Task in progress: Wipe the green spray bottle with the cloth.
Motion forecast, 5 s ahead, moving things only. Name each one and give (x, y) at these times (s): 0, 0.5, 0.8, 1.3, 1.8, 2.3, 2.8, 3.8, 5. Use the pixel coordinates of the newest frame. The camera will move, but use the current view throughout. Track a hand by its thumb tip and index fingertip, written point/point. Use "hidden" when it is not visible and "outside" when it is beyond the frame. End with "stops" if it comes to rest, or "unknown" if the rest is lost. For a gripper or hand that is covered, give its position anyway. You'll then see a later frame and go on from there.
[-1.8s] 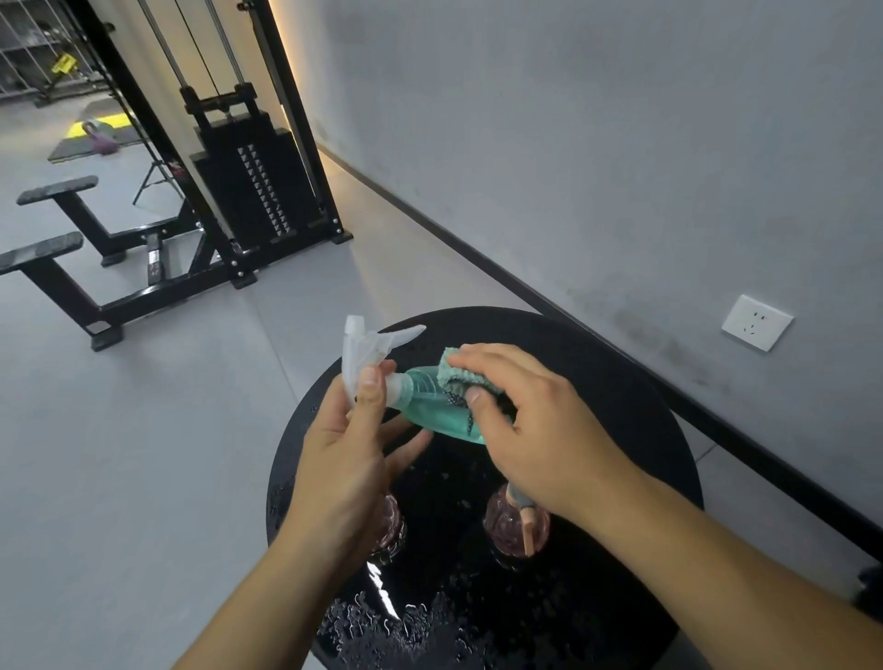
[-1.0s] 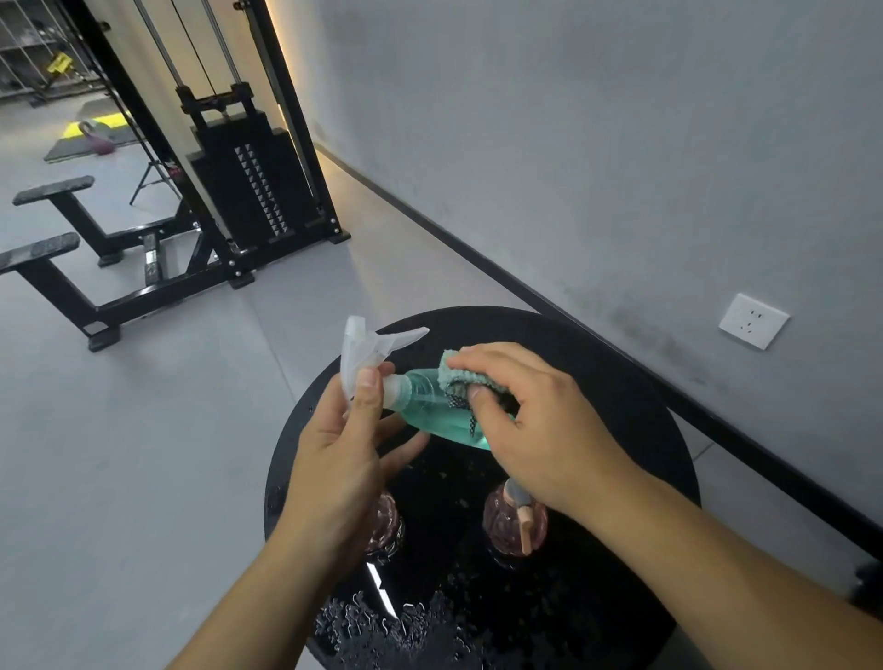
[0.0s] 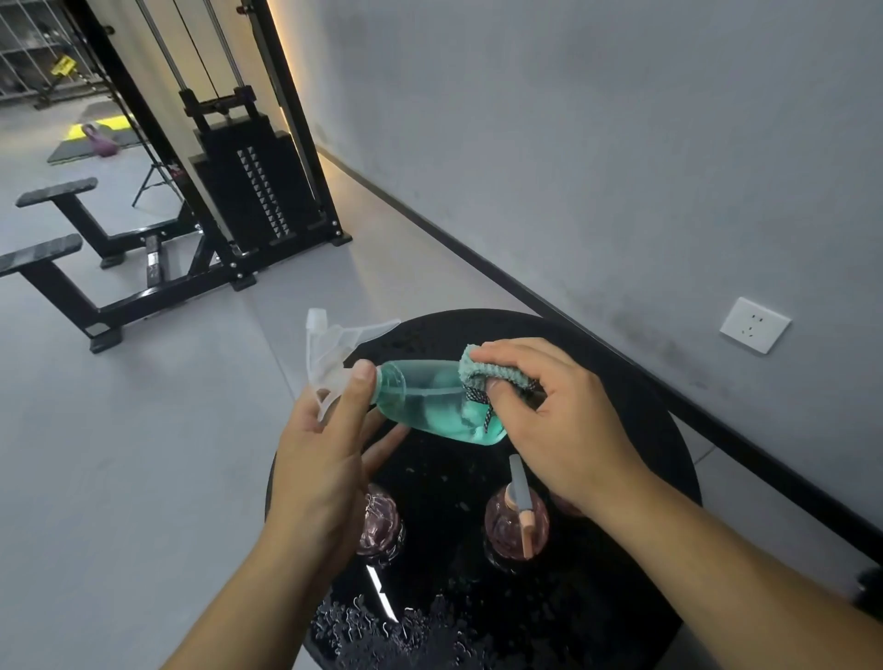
green spray bottle: (411, 392) (398, 398) (396, 395) (409, 408) (417, 420) (413, 411) (418, 420) (395, 397) (404, 397)
green cleaning cloth: (493, 378) (481, 384) (477, 390) (464, 391) (433, 408) (446, 394) (432, 410) (482, 392) (479, 386)
left hand: (361, 365)/(367, 360) (357, 374)/(363, 375) (348, 369)/(364, 368) (368, 389)/(380, 394) (381, 398)/(397, 397) (371, 393)/(386, 391) (380, 393)/(397, 390) (343, 381)/(365, 382) (364, 383)/(378, 382)
right hand: (500, 382)/(474, 354) (485, 390)/(465, 363) (483, 399)/(460, 371) (474, 398)/(452, 369) (454, 414)/(423, 386) (461, 398)/(432, 369) (449, 411)/(419, 379) (488, 397)/(466, 370) (488, 393)/(459, 368)

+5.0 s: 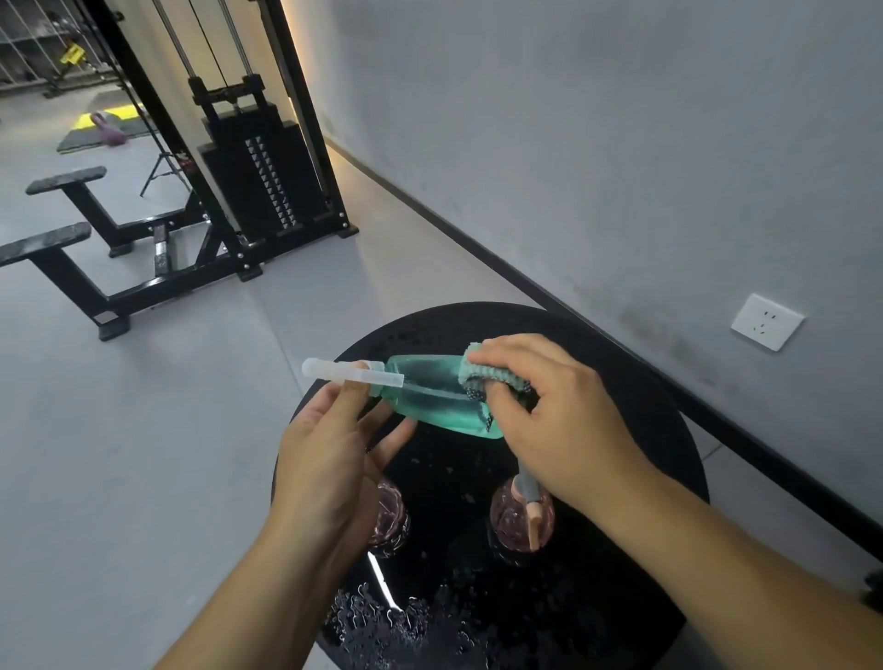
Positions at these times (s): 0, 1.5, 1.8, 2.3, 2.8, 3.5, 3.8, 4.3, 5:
green spray bottle: (414, 385) (419, 373) (424, 378) (436, 385) (431, 382) (422, 374) (425, 376) (420, 374) (426, 379)
green cleaning cloth: (490, 376) (493, 367) (475, 370) (464, 372) (496, 370) (510, 367) (486, 375) (510, 365) (492, 368)
left hand: (373, 371)/(388, 370) (376, 386)/(382, 364) (400, 388)/(394, 364) (409, 397)/(409, 360) (402, 404)/(403, 363) (376, 369)/(380, 352) stops
right hand: (498, 382)/(470, 357) (499, 378)/(481, 343) (484, 381)/(463, 342) (479, 376)/(451, 344) (502, 368)/(475, 345) (516, 370)/(490, 346) (497, 382)/(469, 347) (517, 365)/(492, 337) (501, 372)/(472, 343)

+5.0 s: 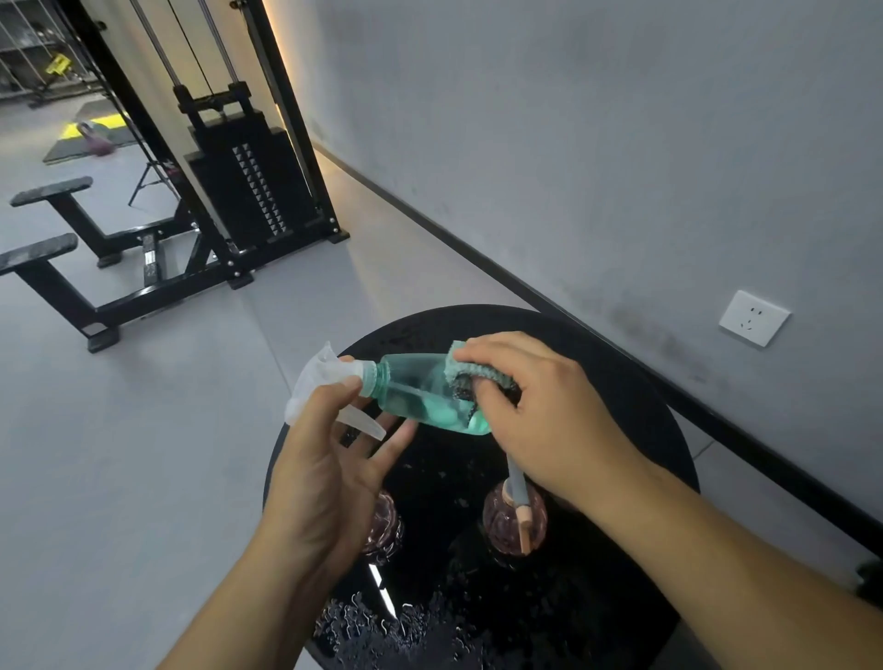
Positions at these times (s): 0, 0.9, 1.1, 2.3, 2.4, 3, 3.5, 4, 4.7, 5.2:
green spray bottle: (410, 385) (401, 377) (402, 381) (411, 389) (407, 388) (403, 384) (392, 376) (399, 384) (386, 384) (373, 375)
green cleaning cloth: (476, 373) (486, 370) (483, 371) (457, 376) (471, 377) (457, 378) (476, 366) (465, 372) (459, 384) (447, 396)
left hand: (360, 382)/(366, 362) (338, 355)/(359, 353) (337, 359)/(354, 354) (336, 363)/(357, 358) (332, 363)/(355, 359) (325, 360)/(349, 352) (312, 356)/(336, 346) (323, 358)/(348, 353) (305, 349)/(346, 358) (329, 340)/(353, 355)
right hand: (485, 376)/(456, 348) (490, 379)/(470, 346) (488, 381)/(472, 347) (481, 391)/(455, 360) (490, 384)/(465, 352) (475, 393)/(450, 357) (498, 379)/(471, 345) (486, 387)/(459, 352) (476, 397)/(451, 360) (461, 411)/(436, 376)

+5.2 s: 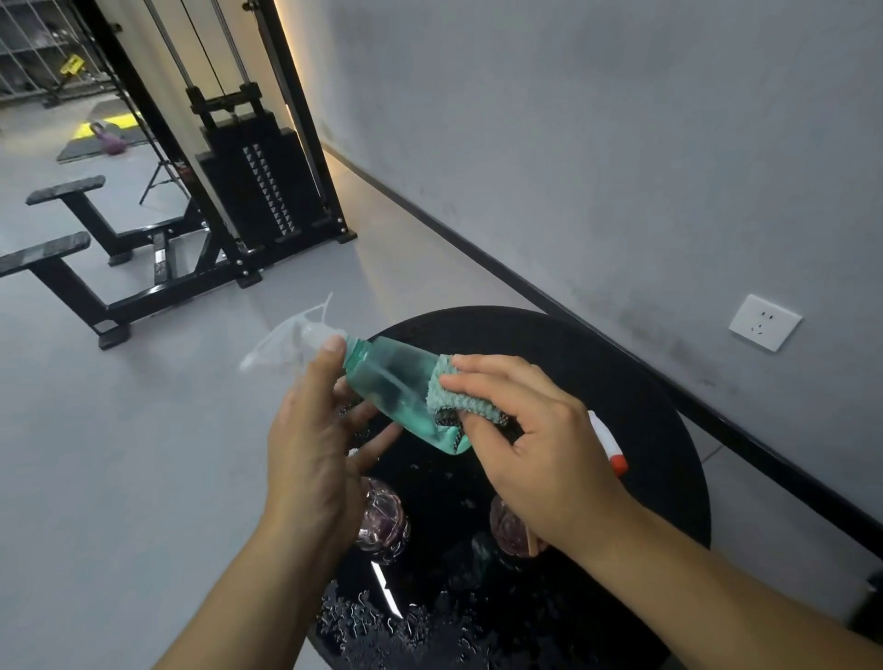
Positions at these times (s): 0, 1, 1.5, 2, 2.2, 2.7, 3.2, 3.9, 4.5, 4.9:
green spray bottle: (385, 376) (406, 382) (412, 387) (421, 391) (427, 394) (418, 402) (417, 386) (411, 385) (420, 390) (419, 391)
green cleaning cloth: (458, 398) (483, 389) (466, 383) (463, 385) (468, 384) (448, 393) (494, 373) (498, 371) (469, 381) (476, 381)
left hand: (343, 341)/(365, 355) (362, 344)/(370, 362) (374, 364)/(391, 383) (390, 371)/(403, 388) (399, 374)/(415, 392) (398, 376)/(408, 395) (369, 364)/(374, 373) (354, 369)/(368, 370) (369, 379)/(387, 375) (371, 377)/(389, 372)
right hand: (472, 413)/(448, 378) (495, 403)/(475, 367) (480, 401)/(467, 360) (475, 398)/(458, 363) (480, 396)/(466, 360) (462, 407)/(445, 368) (501, 383)/(487, 349) (506, 382)/(490, 351) (483, 398)/(462, 358) (487, 394)/(464, 357)

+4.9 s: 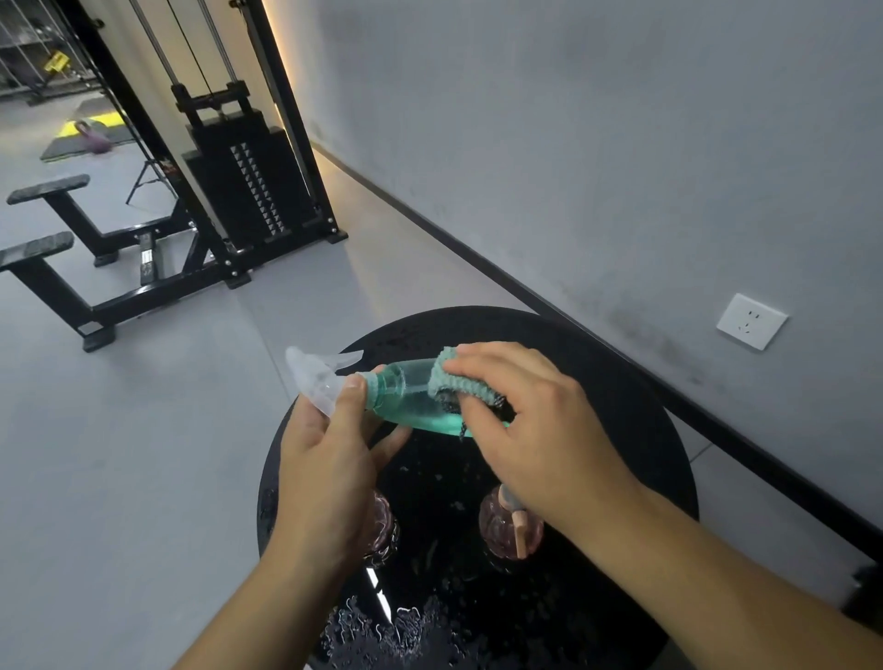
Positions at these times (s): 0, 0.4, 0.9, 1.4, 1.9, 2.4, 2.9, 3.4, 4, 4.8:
green spray bottle: (404, 394) (393, 386) (385, 384) (366, 377) (357, 394) (380, 389) (398, 388) (398, 390) (431, 430) (425, 442)
green cleaning cloth: (461, 383) (490, 371) (478, 372) (499, 361) (498, 367) (508, 364) (503, 352) (499, 345) (451, 320) (450, 328)
left hand: (354, 379)/(373, 375) (326, 369)/(344, 367) (406, 390)/(364, 354) (366, 365)/(353, 349) (320, 349)/(368, 361) (387, 388)/(407, 369) (413, 414)/(417, 380) (430, 446)/(418, 395) (448, 495)/(447, 435) (441, 500)/(443, 440)
right hand: (472, 395)/(449, 359) (490, 377)/(475, 347) (478, 377)/(468, 348) (497, 354)/(490, 331) (500, 358)/(492, 332) (508, 352)/(509, 326) (501, 337)/(502, 312) (501, 328)/(501, 302) (450, 336)/(451, 297) (463, 345)/(450, 311)

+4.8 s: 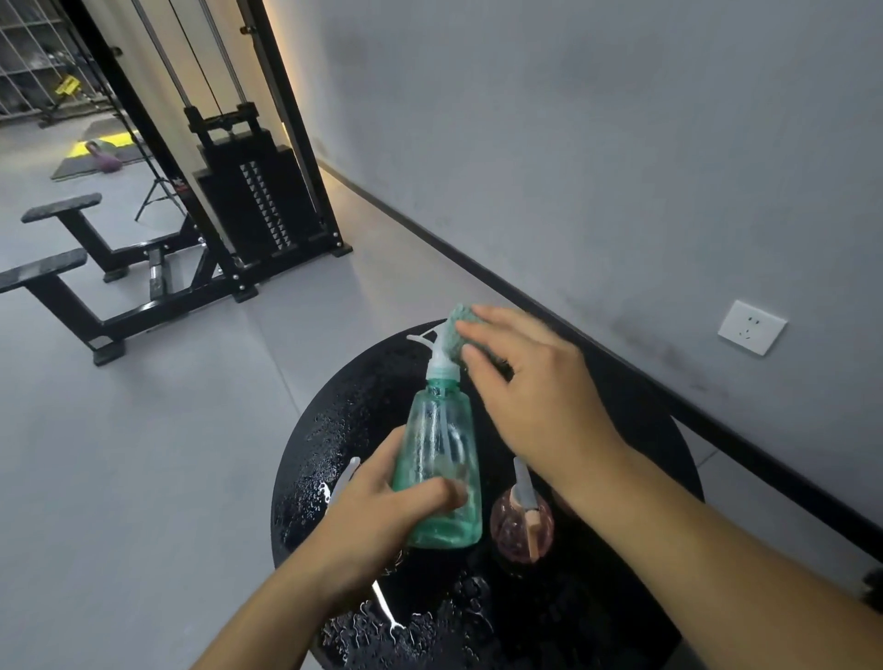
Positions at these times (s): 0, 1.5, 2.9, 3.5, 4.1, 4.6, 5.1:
green spray bottle: (441, 442) (431, 437) (419, 430) (429, 431) (407, 421) (409, 425) (416, 430)
green cleaning cloth: (464, 333) (461, 343) (469, 370) (480, 357) (485, 362) (486, 368) (488, 358)
left hand: (458, 497)/(458, 441) (444, 494)/(439, 430) (440, 487)/(426, 417) (451, 492)/(444, 425) (426, 490)/(429, 416) (428, 489)/(428, 418) (429, 494)/(436, 429)
right hand: (476, 349)/(463, 317) (481, 362)/(457, 337) (488, 381)/(462, 361) (497, 369)/(472, 342) (495, 366)/(472, 340) (496, 376)/(470, 354) (497, 364)/(475, 339)

